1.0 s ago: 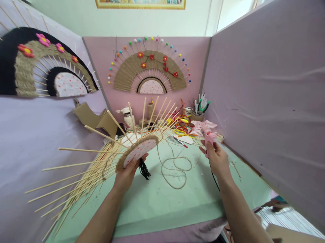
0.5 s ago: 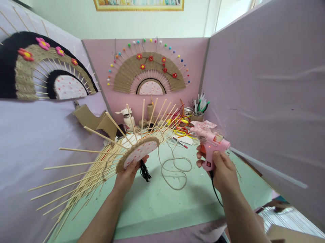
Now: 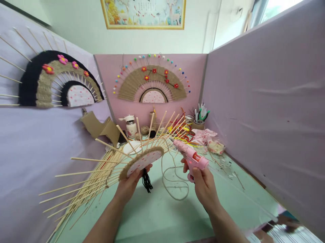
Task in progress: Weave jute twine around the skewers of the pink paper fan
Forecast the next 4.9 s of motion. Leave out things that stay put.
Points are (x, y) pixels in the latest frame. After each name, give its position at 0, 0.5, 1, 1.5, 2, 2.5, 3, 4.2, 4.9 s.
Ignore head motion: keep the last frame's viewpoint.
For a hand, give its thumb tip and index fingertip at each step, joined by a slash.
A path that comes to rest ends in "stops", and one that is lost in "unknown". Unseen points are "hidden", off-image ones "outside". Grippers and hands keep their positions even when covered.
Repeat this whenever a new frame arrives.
pink paper fan with wooden skewers: (142, 162) (142, 162) (143, 162) (143, 163) (143, 163) (143, 162) (143, 162) (145, 167) (149, 171)
pink hot glue gun: (191, 157) (187, 157) (187, 157) (187, 157) (187, 157) (187, 157) (187, 157) hidden (233, 183)
right hand: (193, 164)/(183, 161) (190, 165)/(181, 164) (189, 165)/(182, 164) (189, 165)/(182, 165) (189, 165)/(182, 166) (189, 165)/(182, 166) (189, 165)/(183, 166) (199, 167)/(197, 156) (191, 151)/(192, 148)

